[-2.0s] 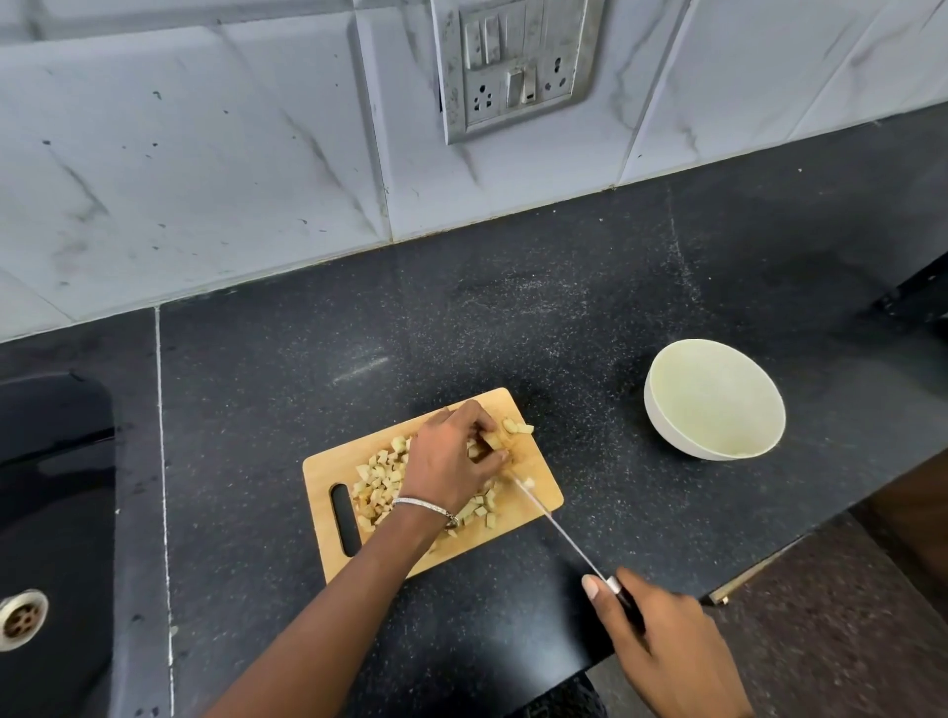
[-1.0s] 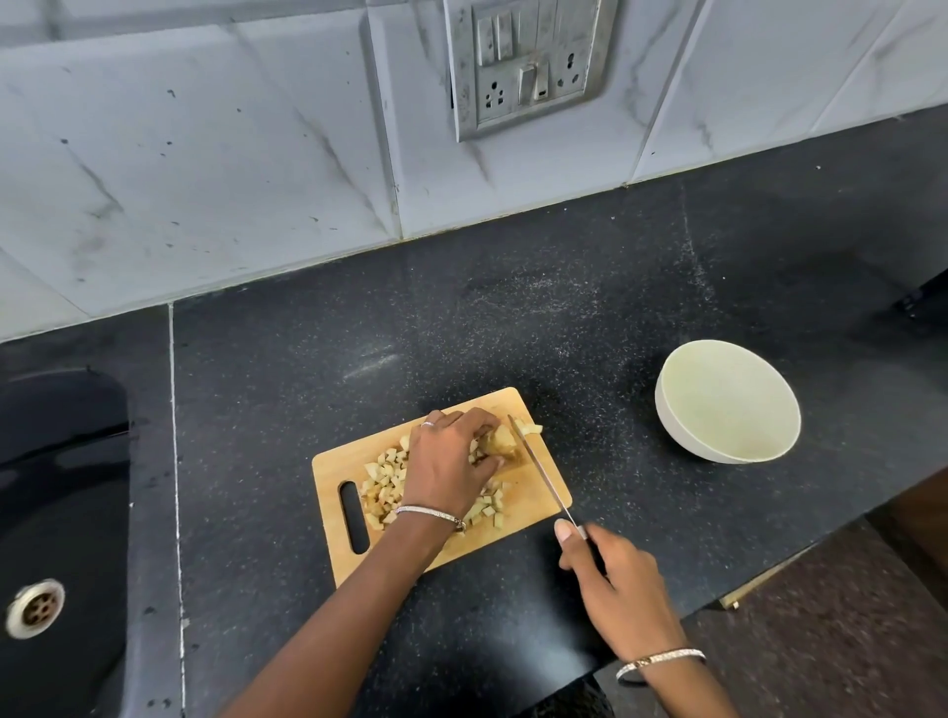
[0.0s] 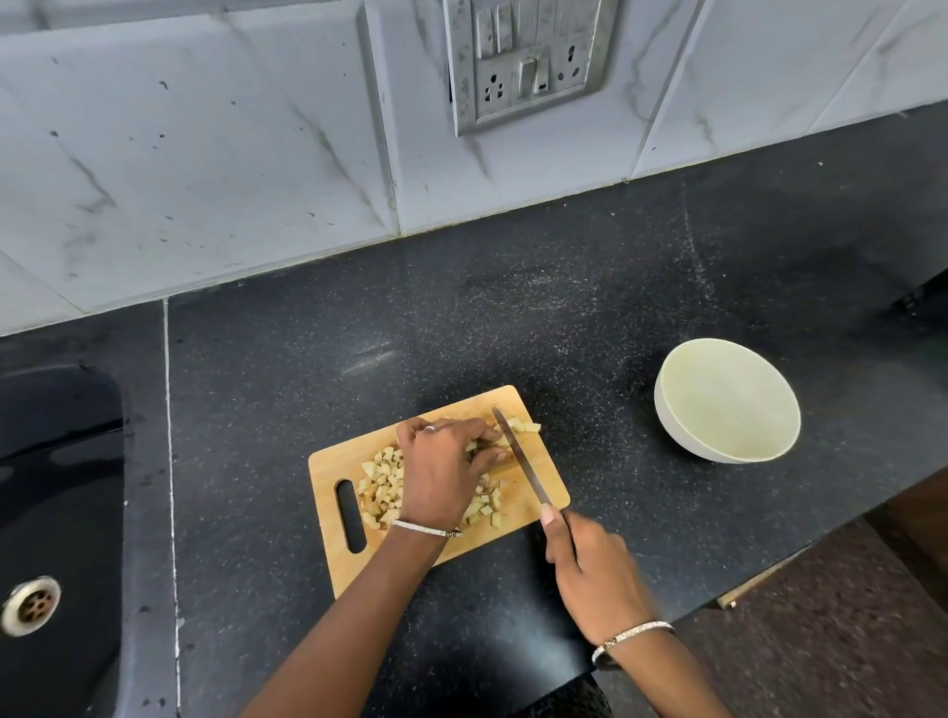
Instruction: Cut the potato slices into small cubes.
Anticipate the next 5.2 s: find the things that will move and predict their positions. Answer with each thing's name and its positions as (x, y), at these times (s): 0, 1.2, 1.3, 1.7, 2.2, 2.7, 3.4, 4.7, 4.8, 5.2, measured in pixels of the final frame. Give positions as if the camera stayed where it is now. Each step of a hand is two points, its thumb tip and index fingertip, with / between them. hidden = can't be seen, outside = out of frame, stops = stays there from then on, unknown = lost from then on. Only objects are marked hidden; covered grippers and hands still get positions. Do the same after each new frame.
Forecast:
black-handled kitchen knife: (550, 502) (547, 509) (537, 505) (532, 502) (525, 506) (529, 510) (531, 508) (519, 510) (522, 516) (539, 523)
left hand: (505, 450)/(496, 437) (500, 456)/(486, 434) (499, 456)/(486, 435) (493, 449)/(488, 437) (493, 450)/(490, 439) (477, 444)/(473, 426) (482, 443)/(481, 437) (477, 447)/(477, 446) (476, 445)/(475, 440) (472, 458)/(487, 424)
right hand: (548, 506)/(553, 552) (548, 522)/(561, 568) (535, 515)/(551, 560) (526, 507)/(545, 551) (516, 510)/(530, 544) (528, 523)/(546, 567) (525, 514)/(541, 557) (509, 516)/(522, 527) (512, 526)/(530, 542) (531, 531)/(563, 568)

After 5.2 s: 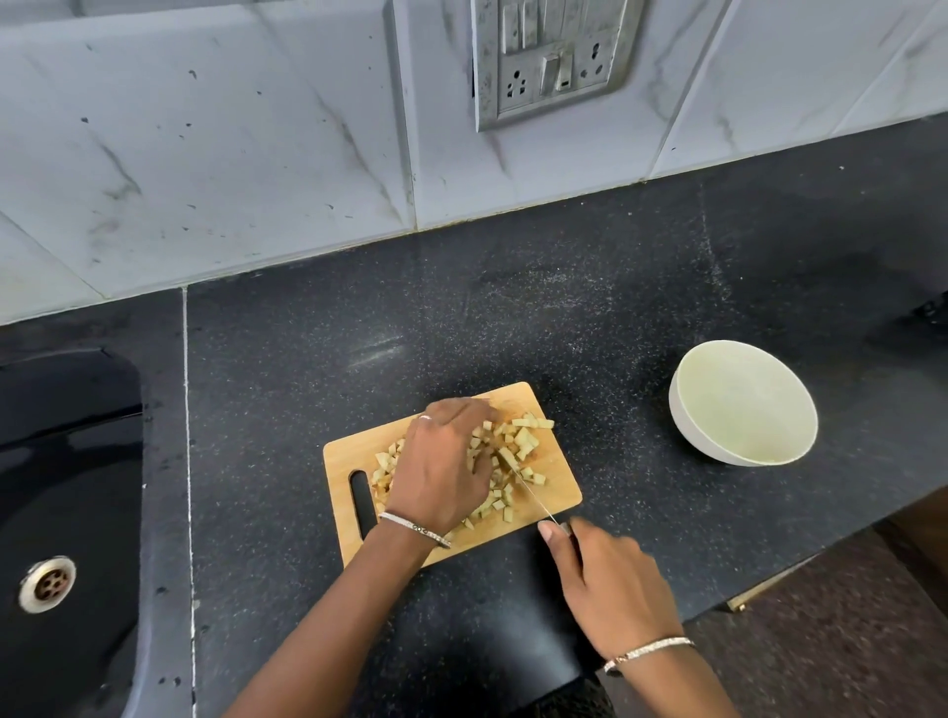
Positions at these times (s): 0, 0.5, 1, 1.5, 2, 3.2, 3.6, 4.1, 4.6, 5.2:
black-handled kitchen knife: (552, 518) (595, 528) (591, 517) (610, 521) (621, 511) (592, 505) (568, 518) (592, 504) (566, 497) (556, 499)
potato slices: (512, 438) (512, 438) (534, 425) (526, 425) (532, 421) (524, 424) (519, 427) (518, 425) (510, 425) (510, 426)
left hand: (486, 452)/(501, 419) (499, 446)/(504, 451) (524, 426)/(532, 418) (501, 437)/(500, 429) (527, 425)/(525, 405) (508, 417)/(510, 415) (528, 433)/(515, 416) (525, 429)/(522, 411) (520, 424)/(518, 417) (516, 423)/(517, 419)
right hand: (545, 526)/(575, 564) (608, 540)/(656, 576) (596, 530)/(634, 572) (612, 544)/(661, 584) (612, 531)/(661, 577) (585, 516)/(622, 558) (558, 527)/(554, 569) (593, 521)/(586, 556) (564, 506)/(569, 541) (547, 503)/(559, 547)

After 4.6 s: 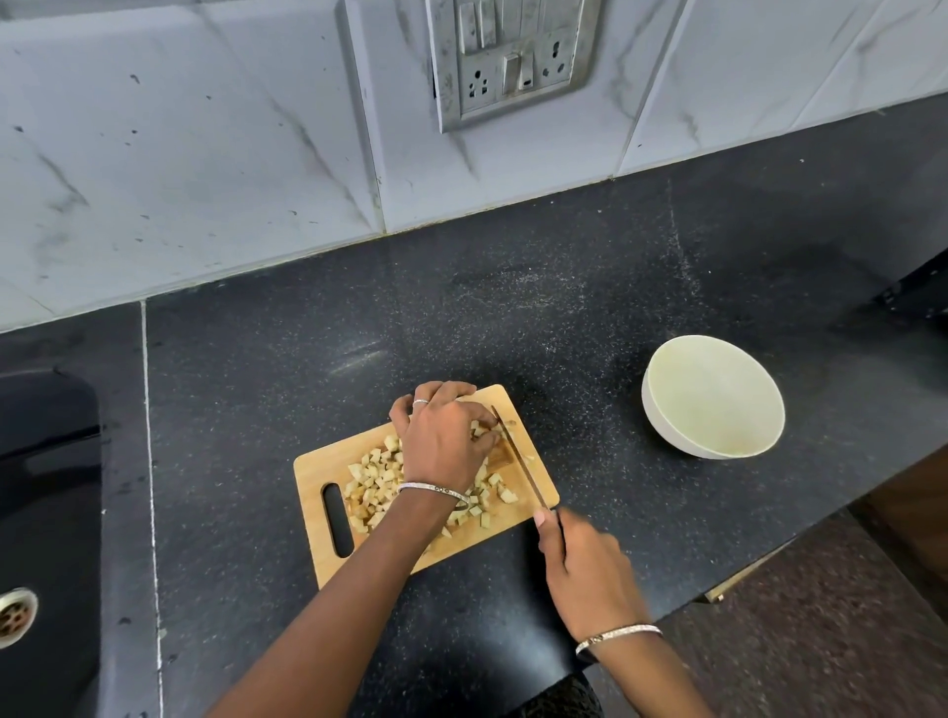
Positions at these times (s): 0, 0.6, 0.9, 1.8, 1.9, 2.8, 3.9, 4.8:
black-handled kitchen knife: (542, 500) (528, 502) (549, 529) (542, 507) (541, 508) (559, 532) (510, 503) (499, 520)
left hand: (494, 427)/(493, 420) (491, 427)/(491, 422) (478, 428)/(480, 422) (501, 432)/(498, 421) (500, 433)/(499, 423) (464, 426)/(467, 410) (441, 418)/(445, 424) (442, 423)/(452, 417)
right hand: (539, 509)/(546, 544) (523, 507)/(537, 550) (556, 545)/(558, 583) (549, 510)/(552, 549) (546, 511)/(554, 554) (569, 538)/(576, 580) (542, 504)/(547, 546) (533, 516)/(540, 566)

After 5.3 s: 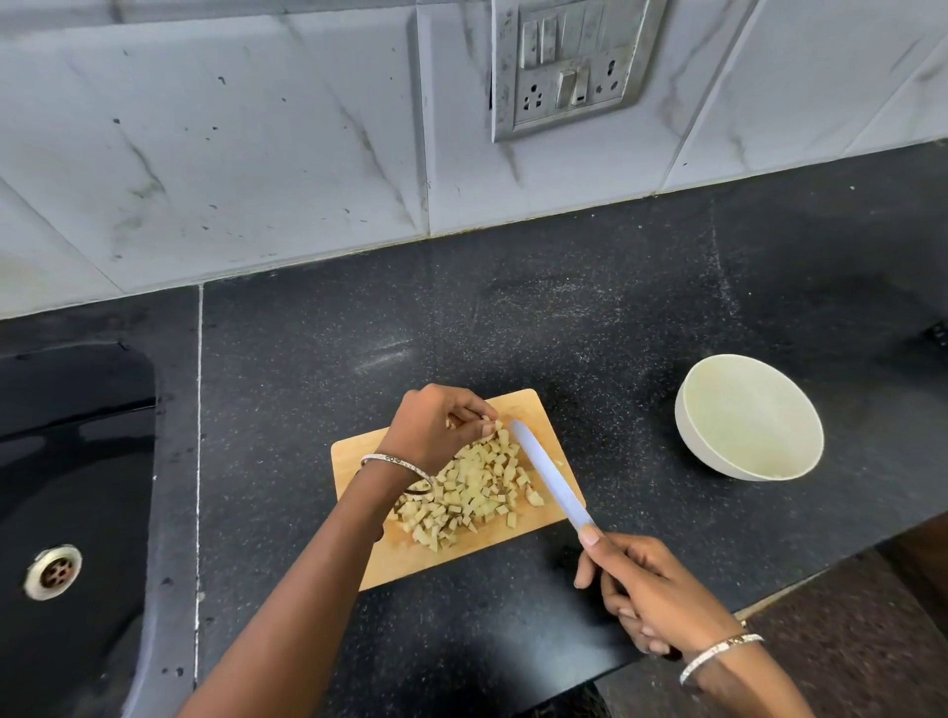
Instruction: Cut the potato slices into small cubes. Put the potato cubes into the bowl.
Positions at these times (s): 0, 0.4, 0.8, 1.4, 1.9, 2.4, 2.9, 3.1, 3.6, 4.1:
black-handled kitchen knife: (579, 517) (598, 499) (594, 490) (616, 453) (600, 448) (608, 465) stops
handful of potato cubes: (471, 487) (471, 487) (471, 487) (471, 487) (471, 487) (442, 477) (447, 480) (448, 481) (445, 478) (458, 468)
left hand: (493, 428)/(496, 423) (483, 431)/(480, 433) (472, 431)/(482, 433) (427, 444)/(445, 437) (413, 493)/(406, 457) (443, 541)/(391, 445) (440, 531)/(401, 440) (431, 543)/(390, 445) (444, 533)/(414, 448) (458, 516)/(444, 442)
right hand: (582, 526)/(585, 584) (595, 510)/(601, 562) (590, 514)/(609, 540) (612, 484)/(638, 478) (592, 459)/(604, 454) (452, 525)/(482, 415) (480, 496)/(490, 423) (485, 530)/(494, 431) (465, 535)/(465, 440) (459, 515)/(465, 438)

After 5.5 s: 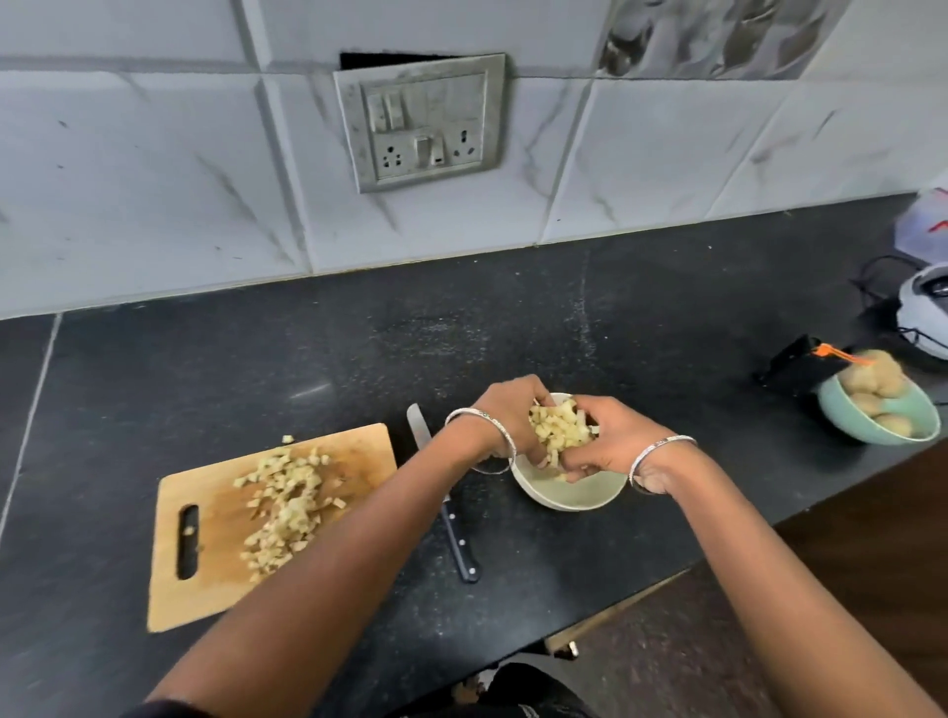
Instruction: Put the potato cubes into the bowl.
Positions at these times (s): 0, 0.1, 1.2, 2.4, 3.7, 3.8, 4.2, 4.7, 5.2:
handful of potato cubes: (560, 426) (569, 438) (486, 476) stops
handful of potato cubes: (286, 506) (286, 506) (286, 506) (274, 516) (279, 512) (279, 510) (279, 504) (298, 473) (505, 432)
white bowl: (570, 459) (570, 459) (507, 462) (515, 460) stops
left hand: (541, 462)/(549, 405) (550, 472)/(556, 419) (330, 446)/(309, 411) (246, 575)/(224, 477) (279, 565)/(261, 476) (282, 559)/(267, 473) (282, 543)/(274, 476) (298, 519)/(295, 455) (495, 473)/(495, 411)
right hand: (569, 475)/(555, 438) (566, 485)/(561, 446) (498, 422)/(488, 429) (299, 465)/(290, 467) (296, 571)/(298, 466) (295, 566)/(298, 467) (280, 543)/(296, 468) (303, 514)/(309, 459) (508, 480)/(503, 432)

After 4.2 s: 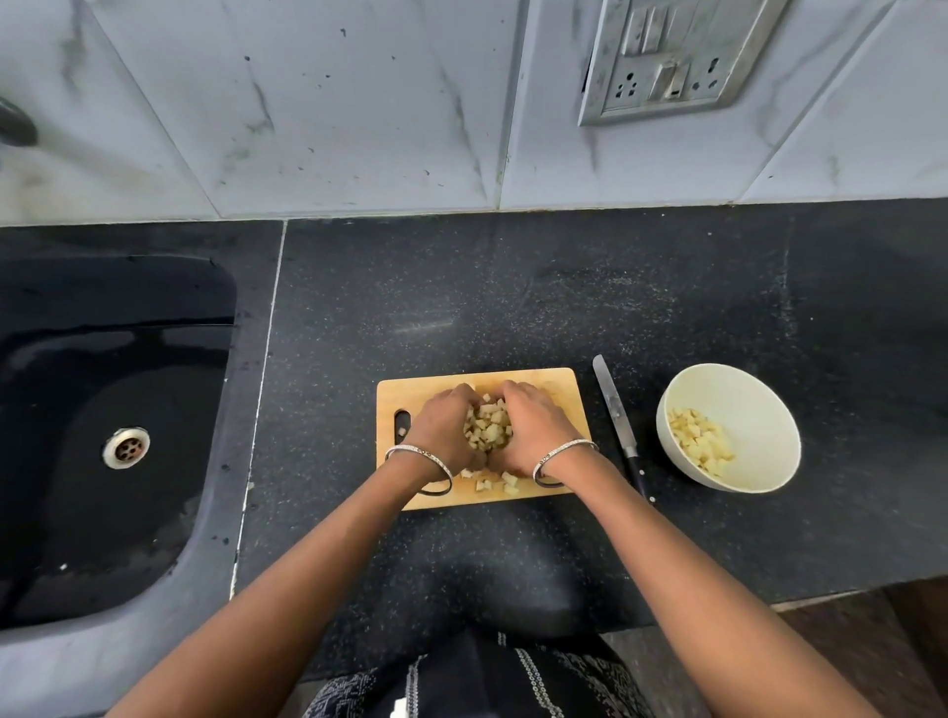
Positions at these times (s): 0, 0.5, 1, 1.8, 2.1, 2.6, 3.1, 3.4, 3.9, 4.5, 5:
handful of potato cubes: (487, 425) (525, 399) (743, 399) hidden hidden hidden hidden hidden hidden hidden hidden
handful of potato cubes: hidden (515, 443) (515, 443) (515, 443) (515, 443) (487, 453) (481, 475) (491, 455) (488, 463) (500, 453) (500, 455)
left hand: (485, 460)/(476, 398) (519, 442)/(513, 383) (721, 438)/(716, 376) (646, 383)/(655, 368) (455, 397)/(459, 379) (379, 424)/(382, 419) (398, 427)/(396, 431) (449, 438)/(451, 436) (476, 492)/(451, 433) (505, 478)/(484, 425) (493, 482)/(483, 427)
right hand: (481, 460)/(494, 395) (520, 439)/(520, 389) (731, 448)/(724, 399) (701, 384)/(679, 380) (546, 401)/(532, 395) (499, 403)/(492, 403) (439, 420)/(449, 412) (507, 403)/(507, 404) (493, 428)/(500, 432) (520, 435)/(508, 434) (503, 509)/(502, 423)

